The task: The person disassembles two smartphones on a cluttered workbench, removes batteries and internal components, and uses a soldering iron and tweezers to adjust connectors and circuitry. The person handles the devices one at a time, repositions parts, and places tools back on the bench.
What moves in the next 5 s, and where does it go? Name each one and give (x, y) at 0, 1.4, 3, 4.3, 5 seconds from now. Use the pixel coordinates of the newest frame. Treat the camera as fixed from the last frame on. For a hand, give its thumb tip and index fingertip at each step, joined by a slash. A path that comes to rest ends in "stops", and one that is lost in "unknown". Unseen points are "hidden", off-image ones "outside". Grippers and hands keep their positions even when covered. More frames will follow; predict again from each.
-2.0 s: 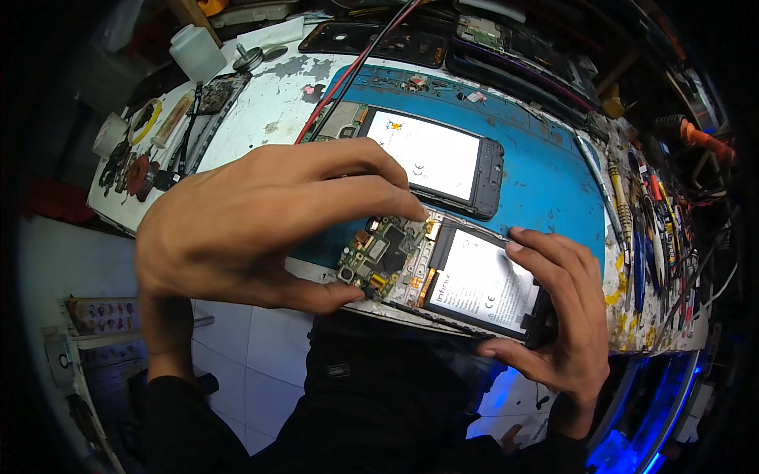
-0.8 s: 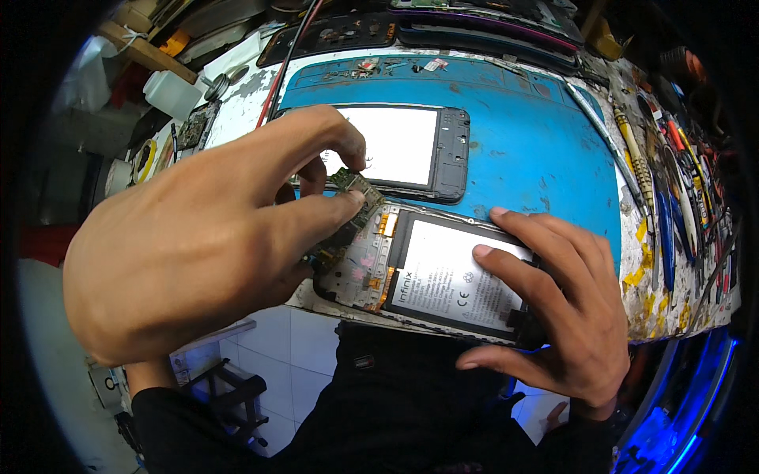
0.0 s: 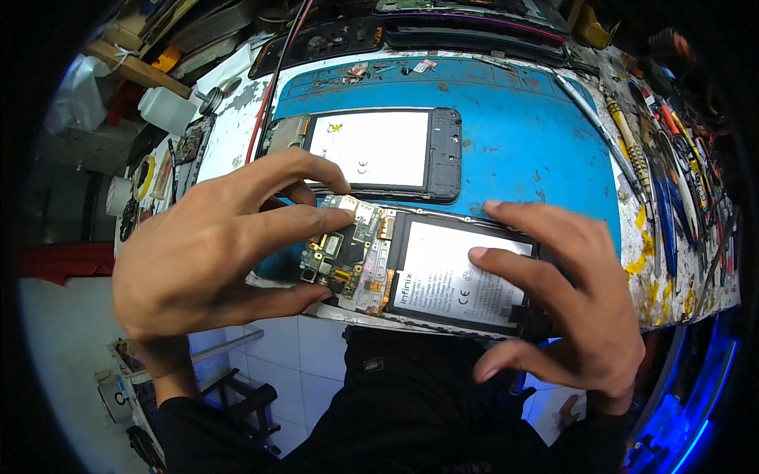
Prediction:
opened smartphone with exposed silver frame: (433, 268) (423, 268) (429, 270) (424, 265) (427, 291)
small green phone motherboard: (342, 246) (359, 256) (360, 258) (380, 262) (376, 288)
left hand: (300, 292)/(353, 220) (340, 310)/(357, 250) (356, 333)/(360, 257) (348, 337)/(360, 261) (352, 352)/(363, 261)
right hand: (474, 363)/(484, 255) (417, 243)/(420, 219) (473, 363)/(491, 299) (410, 360)/(405, 289) (412, 372)/(418, 261)

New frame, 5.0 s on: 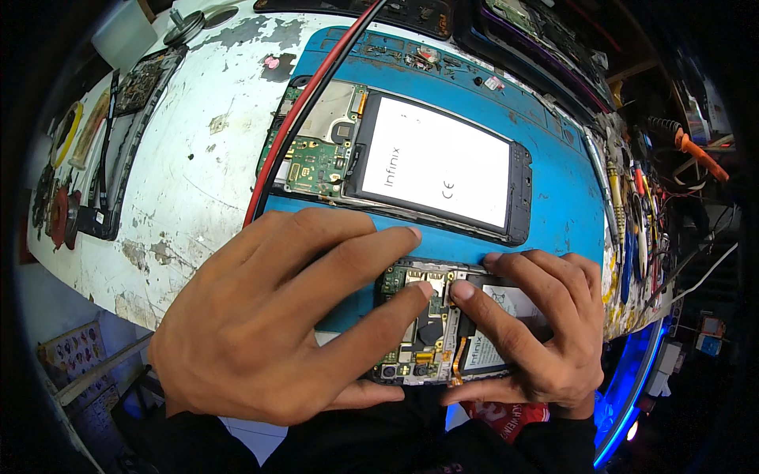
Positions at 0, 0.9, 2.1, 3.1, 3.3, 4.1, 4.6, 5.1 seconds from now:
opened smartphone with exposed silver frame: (472, 326) (577, 405) (572, 401) (500, 314) (528, 313) (556, 300) (536, 250) (555, 256)
small green phone motherboard: (415, 324) (555, 462) (550, 463) (429, 273) (514, 243) (588, 229) (567, 186) (582, 189)
left hand: (373, 390)/(417, 298) (525, 462)/(556, 452) (531, 463)/(532, 463) (506, 404)/(442, 287) (525, 405)/(477, 304) (528, 375)/(490, 216) (467, 339)/(522, 314) (489, 343)/(509, 326)
right hand: (440, 399)/(460, 293) (544, 420)/(579, 402) (541, 417)/(555, 425) (475, 468)/(541, 351) outside/(536, 339) (529, 393)/(577, 301) (547, 358)/(561, 299) (617, 295)/(629, 270)

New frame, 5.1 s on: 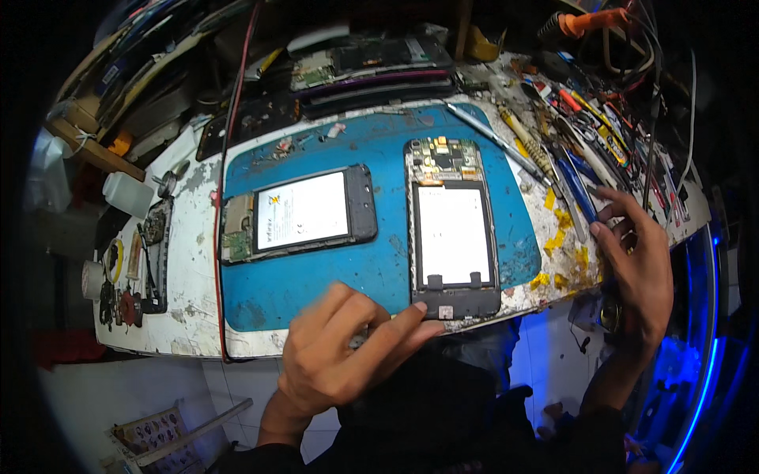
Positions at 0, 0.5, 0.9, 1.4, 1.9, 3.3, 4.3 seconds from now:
opened smartphone with exposed silver frame: (451, 229) (454, 224) (438, 233) (433, 233) (430, 232) stops
small green phone motherboard: (442, 158) (451, 158) (465, 168) (463, 170) stops
long metal tweezers: hidden hidden hidden (600, 176) (498, 360) (476, 357) (482, 352)
left hand: (422, 328)/(415, 306) (499, 319)/(433, 206) (436, 314)/(403, 203) (426, 335)/(420, 292) (429, 343)/(414, 288) (424, 355)/(403, 279) (422, 354)/(404, 278)
right hand: (598, 231)/(599, 197) (586, 224)/(593, 223) (599, 225)/(597, 206) (613, 216)/(614, 191) (479, 385)/(499, 350) (432, 378)/(457, 331) (450, 360)/(472, 339)

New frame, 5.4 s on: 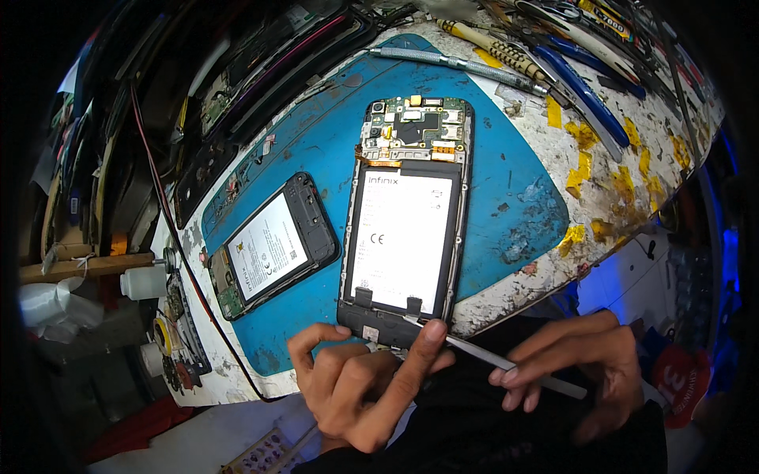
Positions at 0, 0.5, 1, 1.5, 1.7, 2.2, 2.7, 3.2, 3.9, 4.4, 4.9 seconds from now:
long metal tweezers: (496, 359) (486, 340) (490, 328) (487, 321) (485, 321) (487, 333) (499, 340) (485, 325) (475, 424) (466, 404) (471, 402)
left hand: (440, 353)/(441, 326) (441, 349)/(439, 319) (451, 353)/(440, 317) (445, 343)/(452, 313) (449, 343)/(454, 312) (450, 344)/(453, 316) (443, 350)/(422, 322) (432, 338)/(389, 298) (443, 431)/(430, 425) (441, 414)/(428, 404) (431, 415)/(413, 409)
right hand: (529, 437)/(507, 375) (508, 357)/(513, 344) (502, 340)/(522, 321) (505, 335)/(532, 320) (511, 335)/(533, 331) (499, 347)/(516, 322) (511, 345)/(518, 346) (488, 341)/(499, 306) (490, 427)/(493, 404) (502, 400)/(496, 392) (511, 389)/(504, 382)

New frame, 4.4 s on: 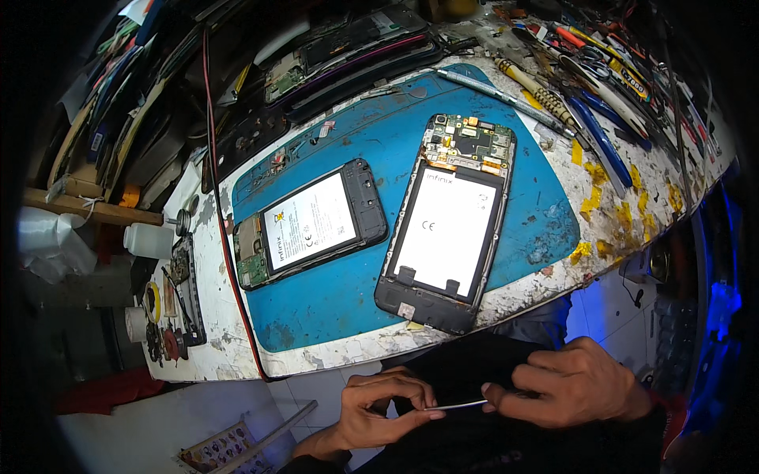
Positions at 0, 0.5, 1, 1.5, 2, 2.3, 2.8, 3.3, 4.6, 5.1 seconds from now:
opened smartphone with exposed silver frame: (448, 220) (448, 220) (448, 220) (448, 220) (448, 220) (448, 220) (448, 220) (448, 220) (445, 219) (429, 222)
small green phone motherboard: (470, 140) (470, 140) (470, 140) (470, 140) (470, 140) (470, 140) (470, 140) (470, 140) (463, 152) (433, 147)
opened black smartphone with green board: (310, 223) (310, 223) (310, 223) (310, 223) (310, 223) (310, 223) (310, 223) (310, 223) (284, 238) (281, 242)
long metal tweezers: (465, 404) (470, 402) (469, 392) (481, 381) (487, 397) (532, 375) (514, 289) (644, 145) (657, 144) (657, 144)
left hand: (437, 415)/(427, 402) (425, 416)/(409, 408) (432, 397)/(416, 395) (427, 396)/(422, 395) (424, 412)/(418, 411) (403, 424)/(407, 420) (363, 403)/(336, 402) (342, 397)/(336, 382) (310, 272)/(267, 181) (404, 340)/(364, 285)
right hand: (499, 402)/(495, 393) (509, 391)/(505, 383) (496, 396)/(495, 379) (497, 385)/(497, 379) (505, 397)/(505, 394) (542, 390)/(547, 369) (533, 298)/(537, 267) (632, 169)/(639, 160) (402, 334)/(389, 302) (422, 280)/(440, 183)

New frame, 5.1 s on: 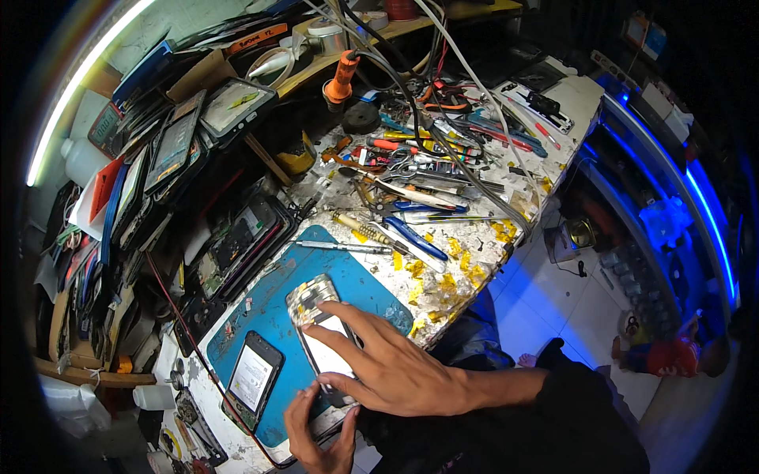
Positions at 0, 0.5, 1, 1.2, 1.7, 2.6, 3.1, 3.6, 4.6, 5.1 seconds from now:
small green phone motherboard: (311, 296) (295, 316) (290, 312) (292, 312) (292, 313) (293, 313) (294, 312) (295, 312) (301, 308) (293, 313)
blue-handled cutting pliers: (416, 223) (416, 223) (416, 223) (416, 223) (416, 223) (415, 226) (414, 235) (463, 190) (428, 208) (411, 218)
white-handled brush: (415, 194) (415, 194) (415, 194) (415, 194) (387, 201) hidden hidden hidden hidden hidden
left hand: (352, 413)/(307, 390) (366, 405)/(324, 387) (347, 405)/(320, 390) (355, 406)/(323, 390) (353, 406)/(327, 393) (361, 406)/(332, 395) (363, 405)/(334, 396) (361, 405)/(332, 395) (386, 398)/(353, 387) (361, 407)/(332, 398)
right hand: (327, 380)/(313, 330) (401, 251)/(396, 232) (459, 180)/(450, 164) (454, 187)/(451, 177) (398, 216)/(403, 190) (440, 221)/(443, 209) (439, 231)/(440, 216) (488, 203)/(465, 177) (460, 194)/(454, 176) (406, 262)/(407, 248)

